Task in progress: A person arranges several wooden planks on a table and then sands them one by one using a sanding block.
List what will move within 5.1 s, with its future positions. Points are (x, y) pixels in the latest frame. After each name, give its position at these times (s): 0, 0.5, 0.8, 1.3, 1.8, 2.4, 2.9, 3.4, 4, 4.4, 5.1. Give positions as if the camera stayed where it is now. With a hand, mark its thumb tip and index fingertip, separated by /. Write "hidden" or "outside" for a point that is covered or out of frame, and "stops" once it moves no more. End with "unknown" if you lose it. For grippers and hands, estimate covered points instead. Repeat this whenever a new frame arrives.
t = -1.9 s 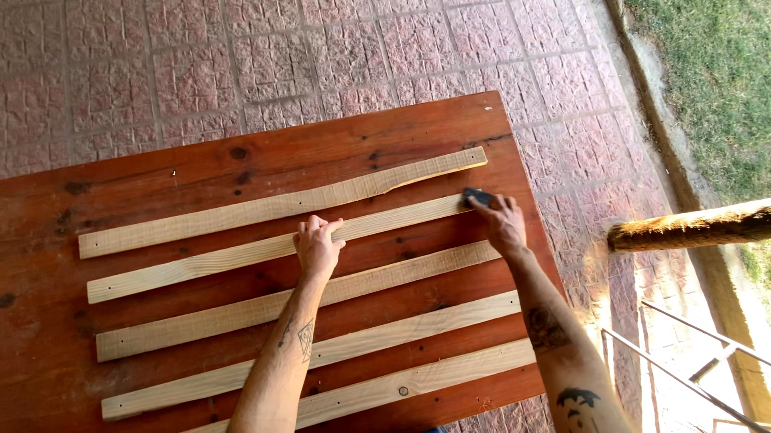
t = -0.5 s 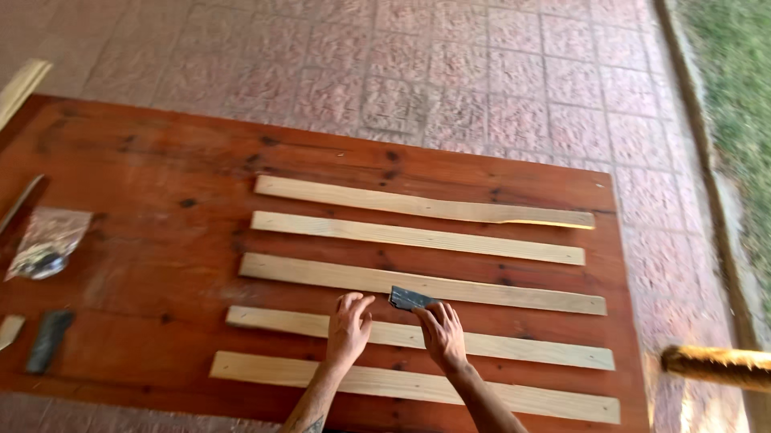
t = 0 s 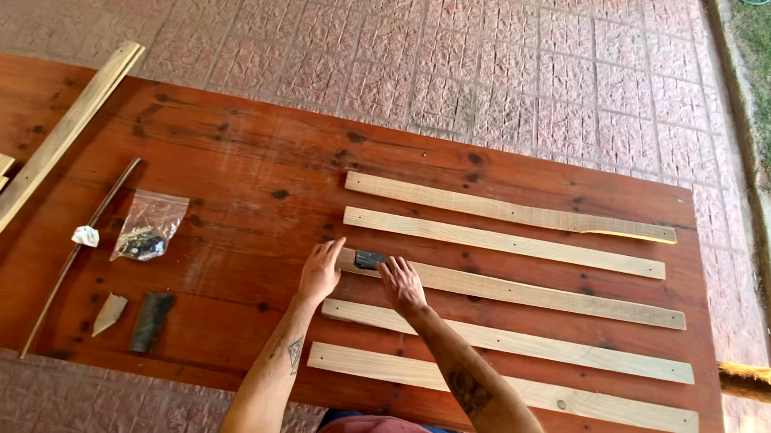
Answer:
dark sanding block: (372, 261) (362, 251) (354, 254) (371, 259) (380, 262) (389, 268) (396, 271) (414, 272) (427, 275) (446, 275) (471, 279)
left hand: (334, 272)/(343, 238) (332, 271)/(339, 236) (332, 270)/(339, 238) (334, 267)/(346, 251) (344, 266)/(347, 252) (343, 267)/(345, 254) (341, 266)/(344, 255) (353, 264)/(356, 245) (388, 277)/(393, 259) (387, 276)/(391, 258) (405, 278)/(407, 257)
right hand: (385, 272)/(381, 273) (368, 262)/(353, 253) (360, 268)/(352, 264) (378, 276)/(360, 260) (386, 279)/(370, 264) (398, 286)/(378, 268) (404, 289)/(383, 272) (419, 290)/(399, 271) (436, 292)/(420, 274) (449, 291)/(434, 272) (468, 295)/(458, 278)

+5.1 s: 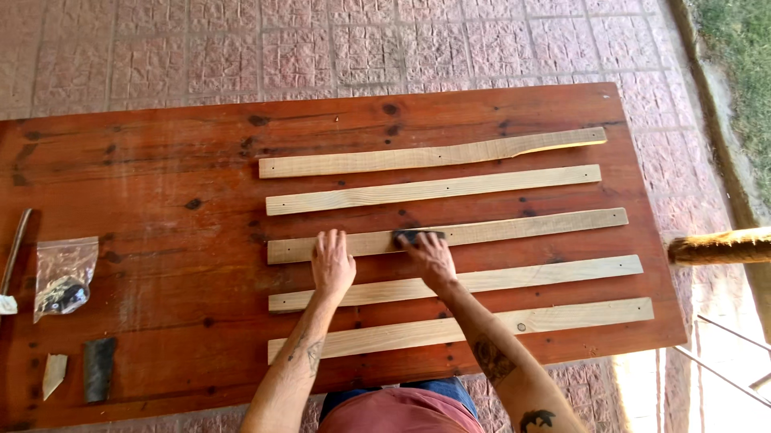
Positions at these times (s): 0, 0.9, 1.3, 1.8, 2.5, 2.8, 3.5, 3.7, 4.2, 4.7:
dark sanding block: (413, 238) (425, 241) (429, 240) (422, 241) (442, 242) (452, 243) (475, 237) (501, 223) (508, 230) (521, 233)
left hand: (347, 257)/(343, 235) (383, 263)/(385, 247) (382, 265)/(386, 246) (381, 267)/(384, 244) (383, 267)/(384, 245) (385, 265)/(384, 246) (444, 261)/(445, 241) (444, 261)/(447, 239) (445, 262)/(449, 241) (458, 258)/(455, 238)
right hand: (414, 255)/(401, 241) (423, 262)/(413, 243) (430, 257)/(414, 241) (424, 263)/(408, 246) (452, 257)/(428, 246) (456, 261)/(438, 247) (488, 252)/(463, 242) (510, 243)/(493, 223) (521, 246)/(497, 232) (529, 247)/(507, 236)

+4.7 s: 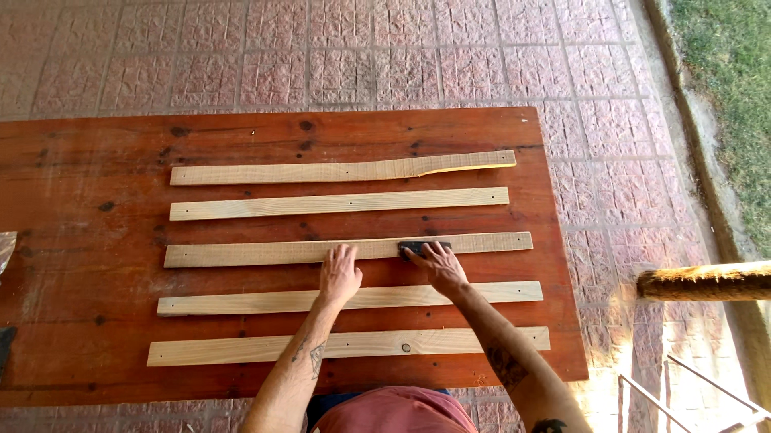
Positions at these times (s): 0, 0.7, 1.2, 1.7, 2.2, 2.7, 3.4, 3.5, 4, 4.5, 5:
dark sanding block: (420, 249) (451, 242) (455, 249) (489, 238) (513, 238) (533, 240) (544, 246) (541, 248) (469, 300) (318, 298) (192, 302)
left hand: (356, 271)/(356, 251) (395, 278)/(402, 253) (395, 278)/(402, 253) (395, 278)/(402, 252) (395, 279)/(403, 252) (396, 277)/(403, 252) (396, 275)/(404, 252) (396, 276)/(404, 253) (382, 318)/(390, 297) (257, 326)/(254, 304) (160, 320)/(150, 284)
right hand: (427, 264)/(406, 252) (454, 263)/(442, 240) (462, 267)/(443, 251) (494, 258)/(479, 238) (515, 257)/(503, 236) (532, 261)/(523, 236) (545, 271)/(539, 245) (545, 275)/(537, 248) (479, 322)/(459, 296) (327, 318)/(303, 299) (200, 317)/(179, 306)

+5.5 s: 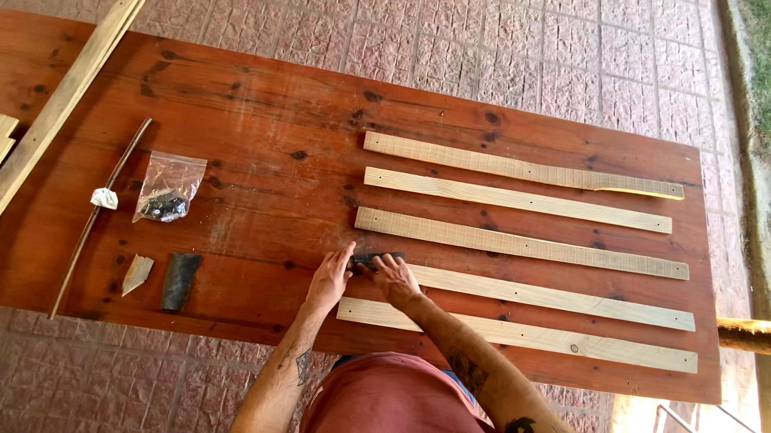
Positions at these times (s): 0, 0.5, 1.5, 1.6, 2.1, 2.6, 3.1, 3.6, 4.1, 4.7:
dark sanding block: (371, 261) (380, 263) (403, 269) (397, 273) (427, 270) (424, 275) (450, 278) (473, 281) (486, 286) (498, 290)
left hand: (348, 277)/(354, 243) (349, 275)/(358, 254) (360, 276)/(368, 258) (366, 278)/(375, 261) (365, 277)/(373, 262) (364, 278)/(374, 262) (363, 279)/(373, 262) (416, 293)/(423, 278) (428, 299)/(433, 283) (464, 304)/(465, 284)
right hand: (383, 281)/(361, 266) (393, 283)/(374, 270) (407, 286)/(390, 271) (401, 291)/(384, 278) (426, 288)/(414, 267) (426, 293)/(412, 277) (452, 297)/(436, 279) (475, 301)/(461, 280) (489, 306)/(473, 288) (495, 310)/(484, 291)

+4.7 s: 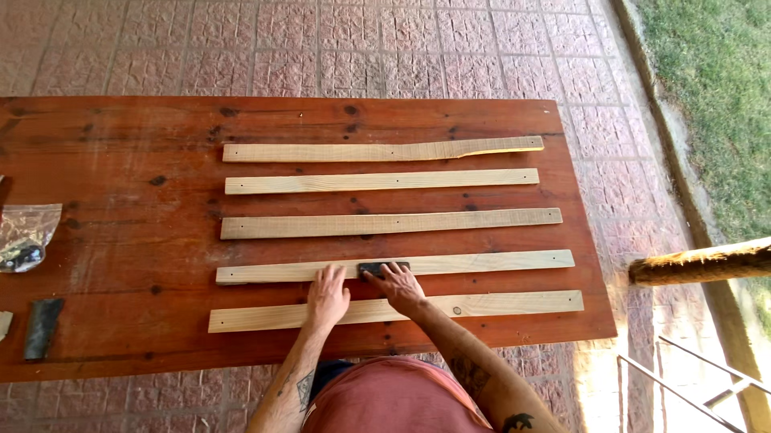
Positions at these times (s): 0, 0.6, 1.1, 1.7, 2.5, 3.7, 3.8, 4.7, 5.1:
dark sanding block: (379, 269) (392, 265) (383, 271) (433, 268) (507, 256) (547, 259) (557, 257) (572, 272) (509, 306)
left hand: (346, 290)/(345, 270) (351, 295)/(350, 274) (349, 296)/(350, 271) (355, 295)/(357, 272) (429, 291)/(429, 265) (476, 274)/(486, 266) (476, 273)/(487, 266) (478, 280)/(487, 265) (432, 317)/(438, 298)
right hand: (380, 289)/(365, 273) (388, 283)/(377, 267) (387, 287)/(369, 274) (439, 285)/(422, 269) (511, 278)/(497, 255) (551, 278)/(534, 258) (561, 276)/(549, 256) (578, 293)/(564, 272) (515, 322)/(496, 306)

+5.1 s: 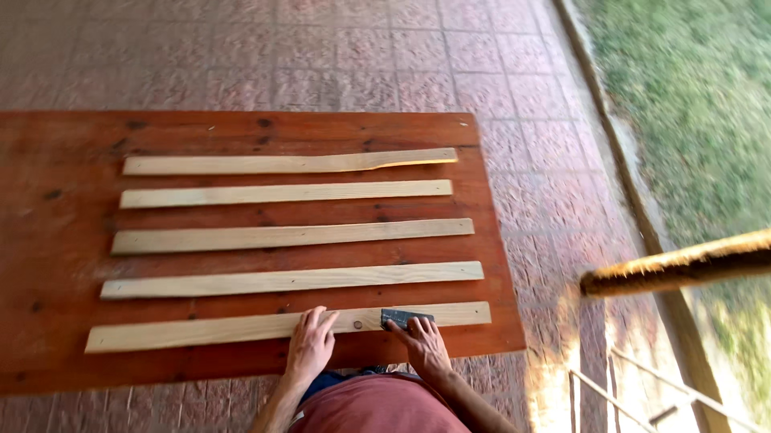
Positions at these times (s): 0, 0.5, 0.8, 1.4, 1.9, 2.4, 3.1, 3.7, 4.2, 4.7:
dark sanding block: (404, 320) (292, 314) (188, 331) (131, 328) (133, 328) (141, 332) (175, 332) (195, 328) (213, 331) (248, 332)
left hand: (327, 333)/(336, 312) (231, 344)/(232, 325) (145, 357)/(141, 330) (111, 355)/(106, 326) (108, 352)/(102, 326) (112, 352)/(107, 326) (151, 350)/(152, 321) (160, 349)/(164, 323) (192, 350)/(195, 320) (217, 351)/(221, 321)
right hand: (410, 336)/(389, 320) (306, 329)/(280, 317) (202, 346)/(172, 339) (146, 347)/(121, 338) (151, 345)/(122, 337) (155, 351)/(129, 341) (179, 350)/(159, 342) (202, 345)/(180, 334) (220, 348)/(198, 339) (255, 347)/(234, 338)

